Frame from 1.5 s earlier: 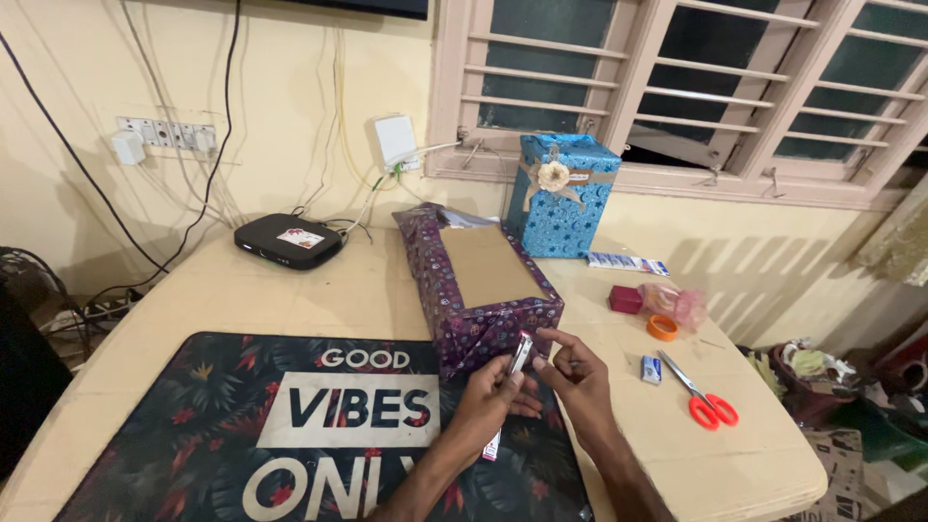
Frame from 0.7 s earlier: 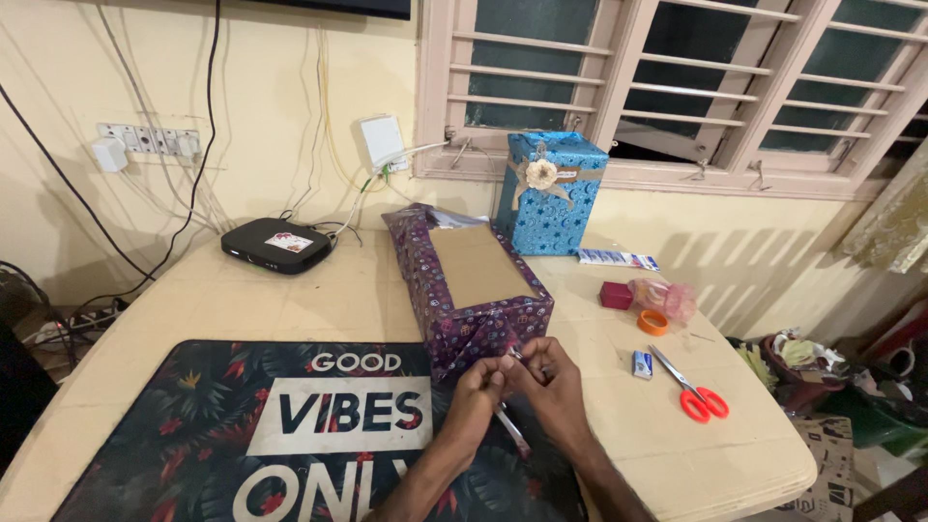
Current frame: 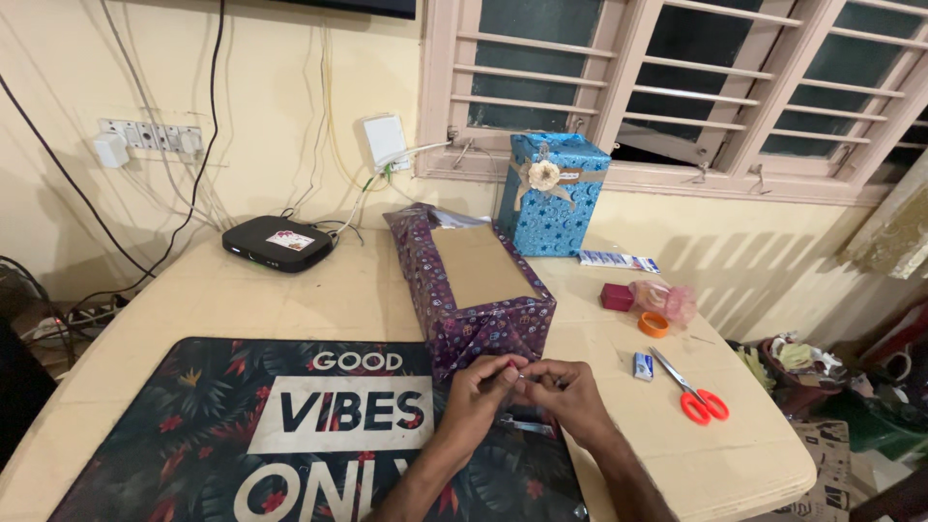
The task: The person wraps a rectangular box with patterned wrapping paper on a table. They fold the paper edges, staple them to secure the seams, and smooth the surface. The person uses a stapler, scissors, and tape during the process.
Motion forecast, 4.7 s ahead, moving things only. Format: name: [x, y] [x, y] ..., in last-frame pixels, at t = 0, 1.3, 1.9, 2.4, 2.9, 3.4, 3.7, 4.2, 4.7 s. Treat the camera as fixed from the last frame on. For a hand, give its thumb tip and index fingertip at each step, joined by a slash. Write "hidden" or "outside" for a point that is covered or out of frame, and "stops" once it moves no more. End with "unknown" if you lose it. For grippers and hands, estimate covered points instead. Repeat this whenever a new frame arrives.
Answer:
small pink and metal stapler: [516, 399] [521, 412] [529, 430] [528, 426] [529, 427] [530, 422] [528, 423] [524, 419] [524, 412]
left hand: [514, 372]/[523, 365] [513, 376]/[519, 364] [519, 400]/[520, 369] [519, 396]/[519, 372] [520, 398]/[525, 374] [522, 399]/[521, 383] [518, 380]/[518, 388] [519, 390]/[520, 379] [525, 408]/[521, 377]
right hand: [524, 383]/[516, 377] [526, 369]/[525, 379] [528, 373]/[507, 371] [526, 376]/[512, 376] [531, 374]/[510, 375] [529, 387]/[511, 374] [529, 395]/[508, 365] [525, 414]/[523, 373] [554, 388]/[554, 375]

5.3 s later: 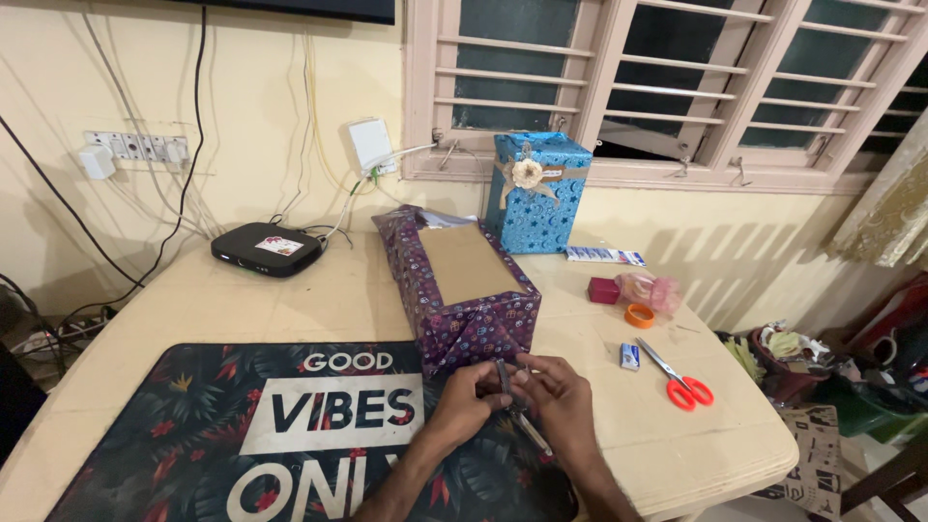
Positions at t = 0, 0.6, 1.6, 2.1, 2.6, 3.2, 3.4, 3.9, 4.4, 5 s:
small pink and metal stapler: [512, 405] [504, 389] [505, 383] [497, 375] [499, 371] [505, 370] [499, 374] [497, 380] [507, 370] [503, 364]
left hand: [509, 400]/[515, 376] [507, 396]/[512, 380] [493, 388]/[501, 363] [495, 382]/[498, 365] [501, 371]/[492, 351] [490, 369]/[505, 356] [510, 383]/[510, 358] [525, 399]/[515, 374] [513, 381]/[515, 363] [501, 372]/[506, 363]
right hand: [521, 375]/[521, 358] [506, 388]/[512, 374] [502, 396]/[500, 371] [505, 401]/[510, 338] [523, 374]/[519, 366] [520, 369]/[515, 362] [517, 373]/[506, 355] [514, 381]/[511, 370] [531, 374]/[513, 363] [522, 388]/[499, 315]

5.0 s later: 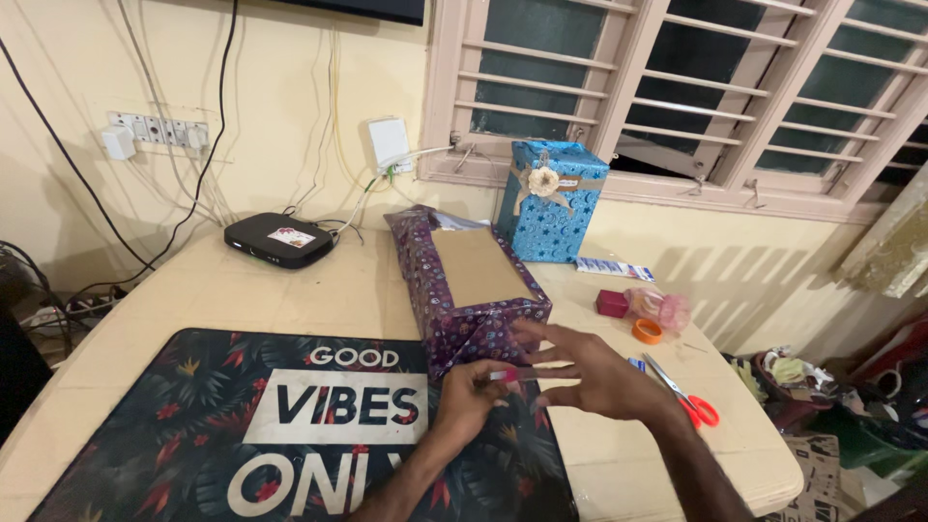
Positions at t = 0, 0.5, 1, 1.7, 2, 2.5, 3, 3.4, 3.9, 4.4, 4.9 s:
small pink and metal stapler: [515, 374] [537, 357] [514, 365] [531, 332] [515, 321] [505, 313] [497, 318] [502, 317] [502, 319] [531, 316] [523, 318]
left hand: [510, 382]/[516, 374] [522, 392]/[511, 357] [498, 364]/[507, 361] [492, 340]/[487, 306] [485, 335]/[487, 304] [486, 352]/[484, 308] [496, 354]/[487, 303] [488, 350]/[486, 308] [489, 352]/[482, 305] [485, 338]/[479, 304] [510, 351]/[485, 307]
right hand: [536, 400]/[516, 325] [545, 387]/[544, 364] [522, 397]/[515, 385] [528, 350]/[527, 330] [516, 350]/[509, 328] [506, 340]/[503, 319] [502, 336]/[495, 286] [504, 337]/[489, 299] [507, 341]/[491, 302] [534, 347]/[527, 325] [529, 347]/[520, 326]

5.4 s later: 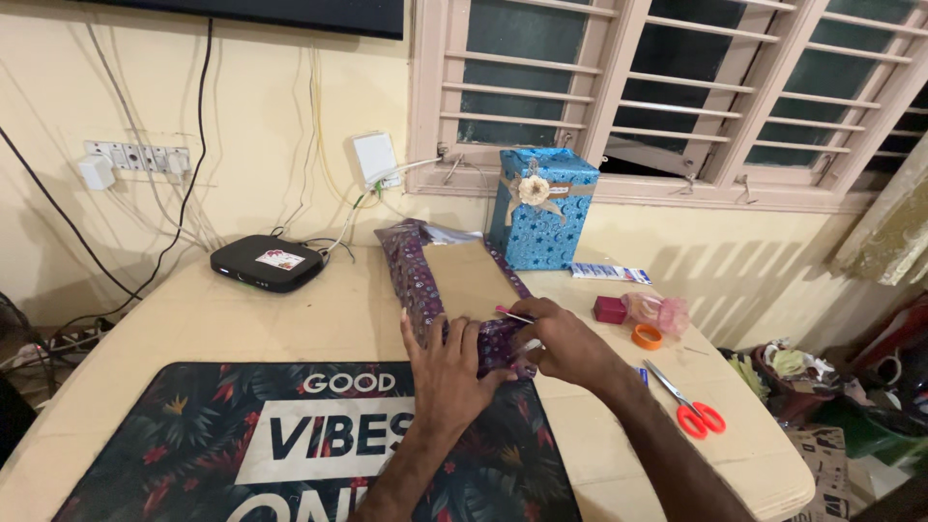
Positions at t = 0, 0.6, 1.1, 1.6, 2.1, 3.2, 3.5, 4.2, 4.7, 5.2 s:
small pink and metal stapler: [518, 328] [514, 328] [508, 321] [510, 326] [573, 321] [585, 387] stops
cardboard box in purple patterned wrapping paper: [465, 297] [465, 299] [464, 299] [462, 301] [469, 301] [475, 311] [472, 309] [513, 323] [512, 310] [498, 311]
left hand: [514, 376]/[477, 322] [517, 368]/[483, 320] [517, 364]/[485, 322] [505, 360]/[483, 325] [502, 356]/[481, 319] [484, 379]/[414, 310] [469, 374]/[418, 336] [548, 454]/[543, 391] [437, 314]/[448, 280] [434, 294]/[444, 280]
right hand: [535, 358]/[515, 348] [525, 355]/[514, 336] [524, 353]/[493, 313] [514, 350]/[491, 313] [568, 359]/[570, 307] [564, 391]/[558, 370] [530, 373]/[541, 333] [591, 318]/[601, 301] [543, 371]/[574, 313] [565, 357]/[573, 308]

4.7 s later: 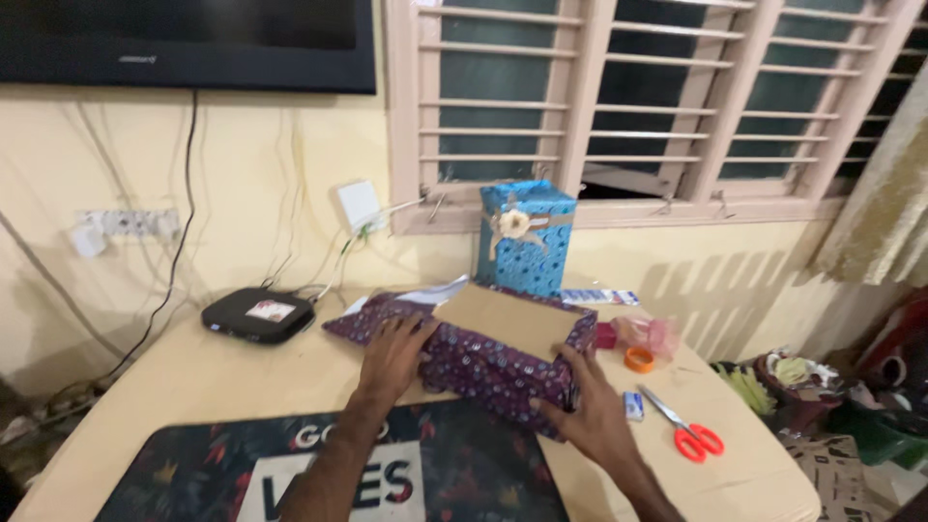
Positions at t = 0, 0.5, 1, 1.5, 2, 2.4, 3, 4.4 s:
cardboard box in purple patterned wrapping paper: [500, 345] [485, 348] [438, 352] [434, 340] [444, 329] [424, 325] [422, 326] [403, 318]
left hand: [427, 354]/[435, 320] [421, 336]/[429, 320] [427, 386]/[422, 369] [482, 374]/[483, 375] [367, 341]/[345, 343] [379, 369]/[375, 361] [391, 378]/[410, 349] [414, 367]/[430, 333]
right hand: [535, 405]/[560, 344] [555, 389]/[560, 338] [527, 335]/[511, 298] [491, 360]/[487, 342] [465, 364]/[487, 332] [475, 351]/[464, 334] [465, 381]/[498, 308] [515, 303]/[512, 297]

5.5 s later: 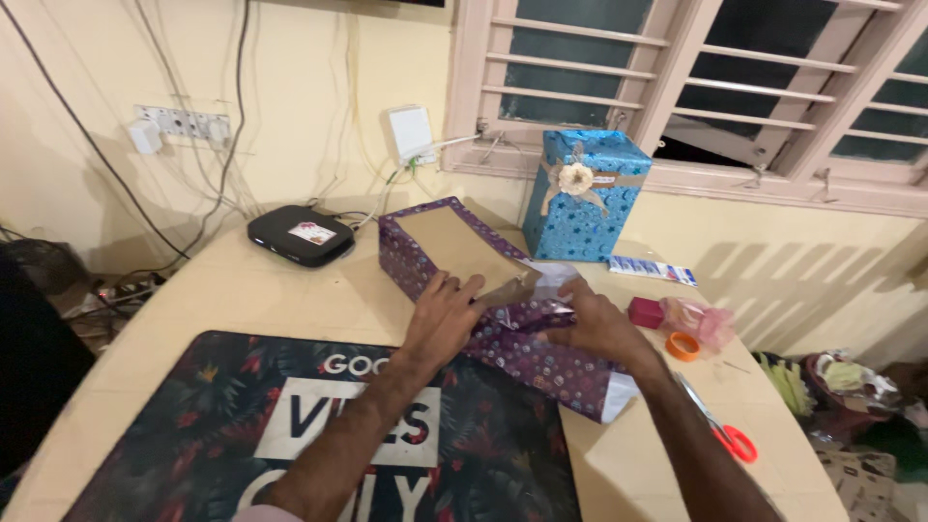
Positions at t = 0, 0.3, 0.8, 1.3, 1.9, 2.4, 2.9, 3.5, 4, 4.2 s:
left hand: [471, 310]/[482, 302] [475, 317]/[483, 296] [462, 318]/[480, 302] [471, 317]/[475, 308] [485, 325]/[488, 322] [502, 348]/[510, 330] [510, 345]/[509, 337] [523, 352]/[513, 343] [560, 253]/[569, 248] [558, 281]/[563, 274]
right hand: [540, 339]/[562, 290] [546, 329]/[562, 316] [529, 327]/[541, 282] [537, 354]/[552, 294] [620, 367]/[613, 347] [671, 353]/[637, 337] [622, 420]/[637, 425] [640, 350]/[656, 327] [644, 339]/[629, 319] [655, 335]/[654, 323]

